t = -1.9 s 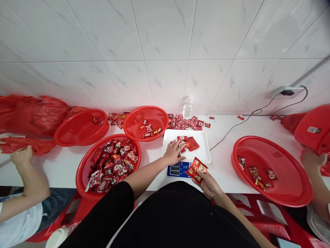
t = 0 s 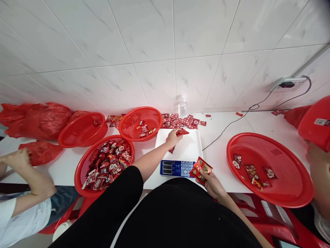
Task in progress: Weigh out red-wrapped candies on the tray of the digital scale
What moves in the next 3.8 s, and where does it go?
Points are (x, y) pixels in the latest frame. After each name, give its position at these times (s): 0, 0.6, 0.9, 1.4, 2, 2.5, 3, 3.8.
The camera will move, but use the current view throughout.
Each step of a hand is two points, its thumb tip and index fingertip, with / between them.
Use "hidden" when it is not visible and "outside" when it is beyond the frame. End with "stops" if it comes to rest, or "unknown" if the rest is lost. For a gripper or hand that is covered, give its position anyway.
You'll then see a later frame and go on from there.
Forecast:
red and gold candy packets: (201, 170) (199, 170) (198, 170) (185, 173) (162, 170) (156, 171) (163, 163) (171, 152)
handful of red-wrapped candies: (178, 136) (178, 145) (178, 148) (129, 143) (74, 138) (77, 140) stops
left hand: (181, 137)/(182, 131) (178, 153)/(176, 142) (177, 151)/(178, 146) unknown
right hand: (201, 170)/(199, 166) (198, 170)/(196, 166) (197, 169)/(195, 165) (183, 172)/(183, 167) (156, 170)/(161, 166) (152, 171)/(155, 167) (155, 164)/(158, 161) (179, 163)/(185, 156)

